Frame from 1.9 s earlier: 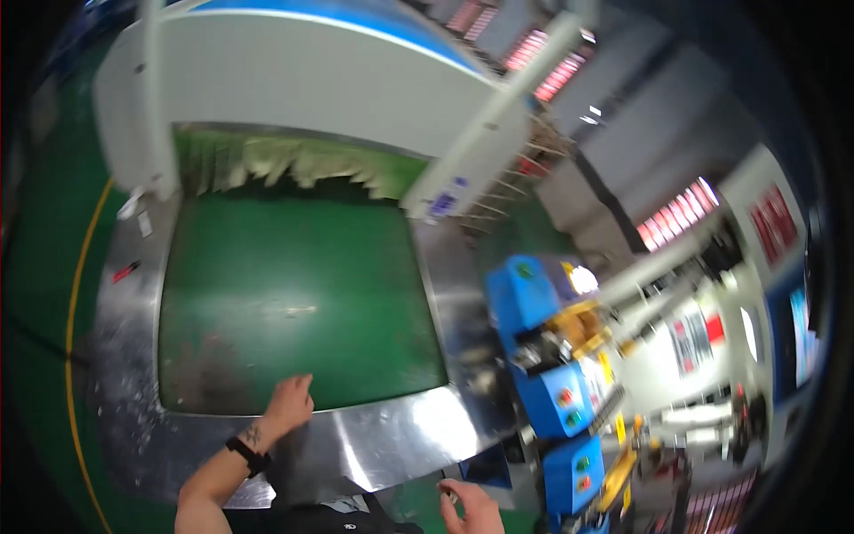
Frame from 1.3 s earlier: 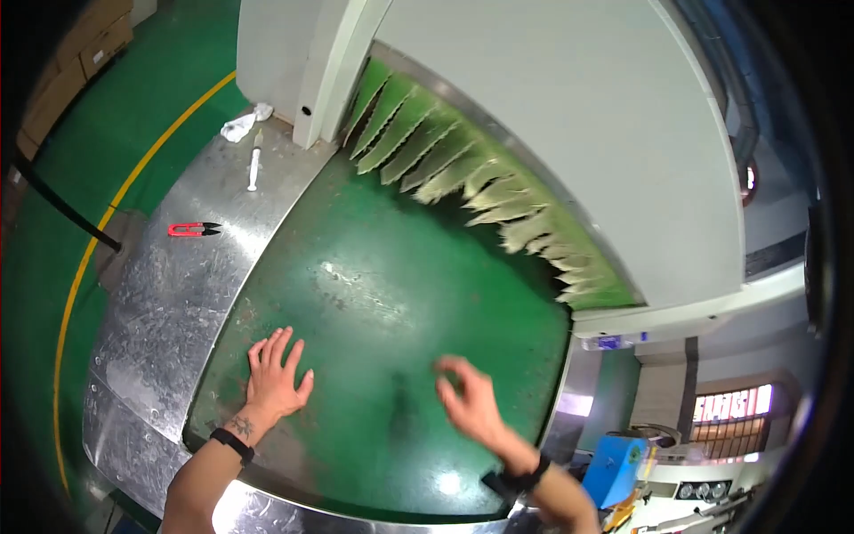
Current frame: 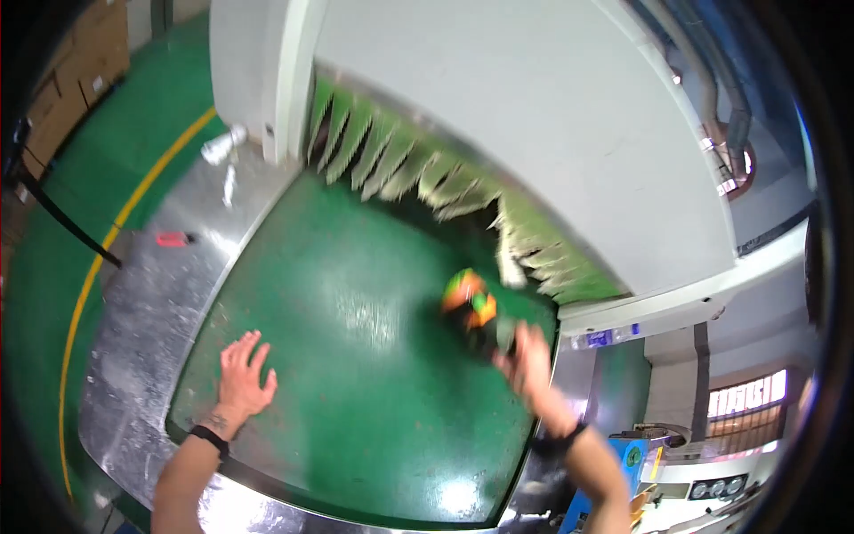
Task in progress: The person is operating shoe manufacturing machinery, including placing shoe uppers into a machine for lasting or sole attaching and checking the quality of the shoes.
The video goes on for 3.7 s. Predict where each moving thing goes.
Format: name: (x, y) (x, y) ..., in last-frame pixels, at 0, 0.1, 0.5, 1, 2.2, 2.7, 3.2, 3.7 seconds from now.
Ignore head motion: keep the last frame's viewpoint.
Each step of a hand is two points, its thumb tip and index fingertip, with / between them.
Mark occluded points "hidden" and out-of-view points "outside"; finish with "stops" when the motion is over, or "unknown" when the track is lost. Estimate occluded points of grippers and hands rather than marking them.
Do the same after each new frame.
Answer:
black, green and orange sneaker on a last: (474, 314) (467, 418) outside outside (628, 507) (633, 510) (644, 520) (644, 520)
left hand: (272, 377)/(267, 347) (291, 375)/(276, 347) outside outside outside outside outside/(468, 533) outside/(382, 533)
right hand: (500, 351)/(517, 329) (496, 440)/(514, 423) outside outside (631, 509)/(630, 513) (638, 504)/(634, 513) outside outside

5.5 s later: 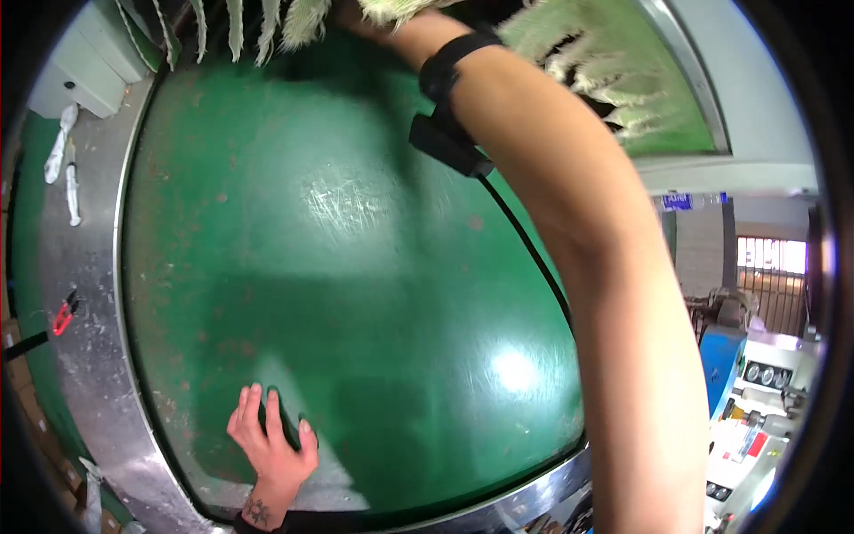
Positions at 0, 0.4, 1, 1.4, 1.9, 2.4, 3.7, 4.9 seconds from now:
black, green and orange sneaker on a last: hidden (410, 484) outside outside (643, 533) (647, 525) outside outside
left hand: (288, 430)/(257, 399) (284, 421)/(254, 400) outside outside outside outside/(569, 522) outside (495, 496)/(512, 464)
right hand: (308, 32)/(320, 10) (471, 421)/(484, 385) outside outside (639, 521)/(637, 518) (634, 515)/(634, 515) outside unknown

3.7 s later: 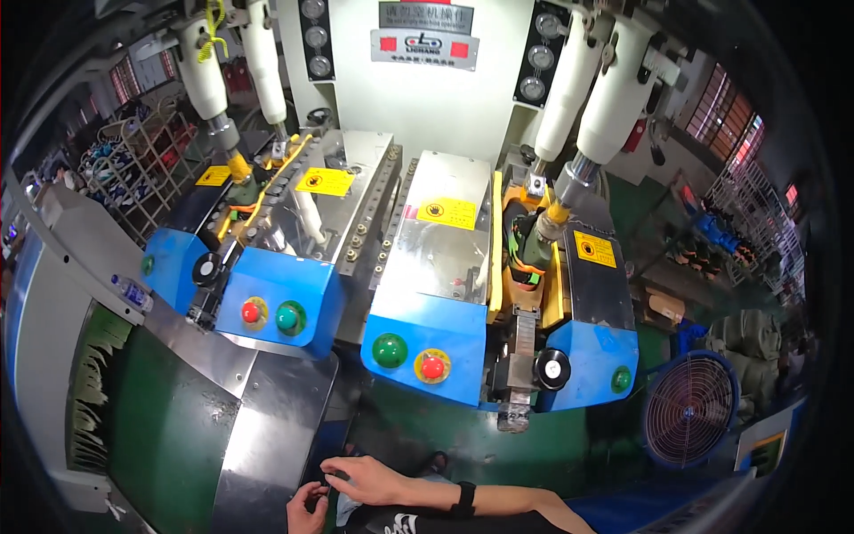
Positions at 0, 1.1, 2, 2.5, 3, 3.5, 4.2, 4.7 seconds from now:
black, green and orange sneaker on a last: (243, 203) (243, 203) (243, 203) (243, 203) (243, 203) (243, 203) (208, 198) (210, 489)
left hand: (326, 497)/(320, 483) (299, 469)/(267, 445) (306, 461)/(272, 441) (305, 464)/(270, 445) (300, 468)/(264, 451) (231, 253)/(207, 227) (187, 227)/(192, 201) (239, 531)/(215, 510)
right hand: (333, 478)/(328, 464) outside (490, 449)/(493, 444) (407, 519)/(399, 515) (353, 503)/(353, 485) (436, 431)/(441, 416) (393, 375)/(393, 368) (360, 449)/(353, 445)

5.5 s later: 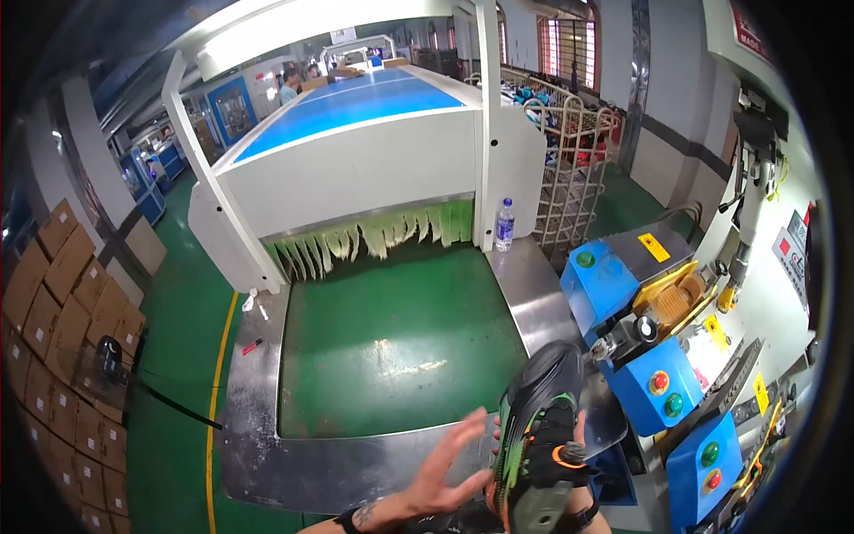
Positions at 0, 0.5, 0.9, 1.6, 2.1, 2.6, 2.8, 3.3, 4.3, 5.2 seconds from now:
black, green and orange sneaker on a last: (540, 434) (521, 441) (508, 458) (490, 471) (496, 457) (505, 450) (500, 451) (492, 441) (341, 455) hidden
left hand: (484, 472)/(482, 424) (491, 485)/(466, 430) (456, 473)/(447, 435) (416, 474)/(445, 455) (425, 436)/(456, 441) (499, 496)/(446, 431) (490, 493)/(441, 431) (473, 496)/(466, 445) (352, 461)/(330, 436) (556, 494)/(568, 478)
right hand: (580, 409)/(516, 413) (563, 378)/(503, 392) (555, 404)/(497, 425) (523, 420)/(463, 431) (563, 411)/(513, 421) (612, 453)/(566, 461) (608, 457)/(563, 465) (515, 418)/(494, 418) (460, 464)/(465, 455) (744, 457)/(750, 463)

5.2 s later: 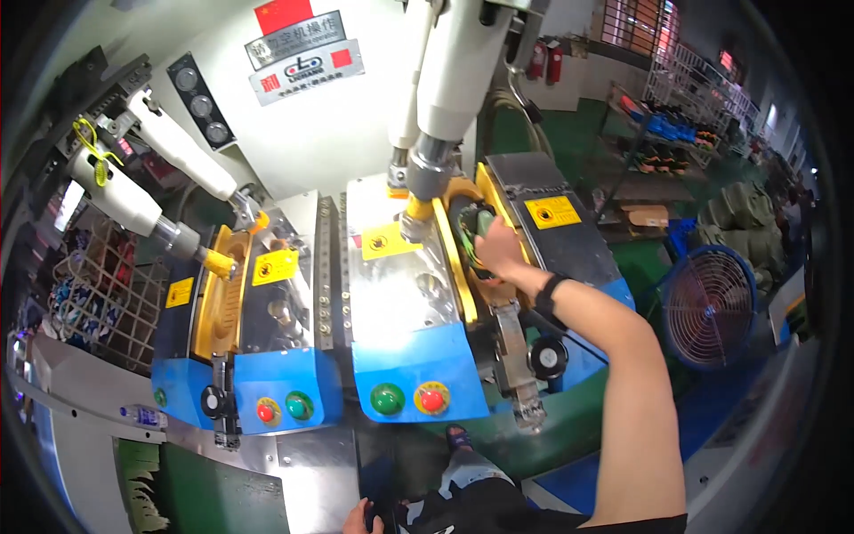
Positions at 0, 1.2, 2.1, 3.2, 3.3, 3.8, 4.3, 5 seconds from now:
black, green and orange sneaker on a last: (478, 238) outside outside hidden hidden hidden hidden hidden
left hand: (377, 520)/(365, 502) outside outside unknown
right hand: (480, 240)/(498, 225) outside/(310, 529) outside unknown

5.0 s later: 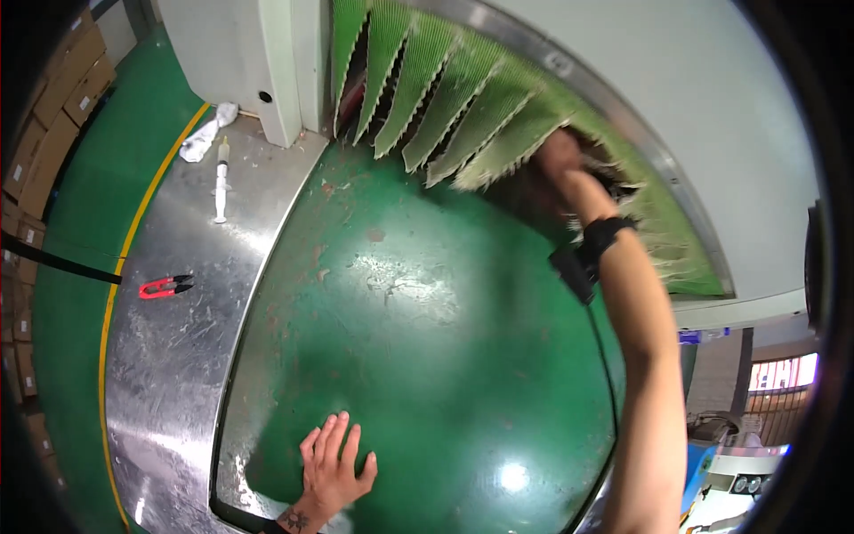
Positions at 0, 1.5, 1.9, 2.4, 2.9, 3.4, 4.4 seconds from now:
left hand: (376, 457)/(362, 431) outside unknown

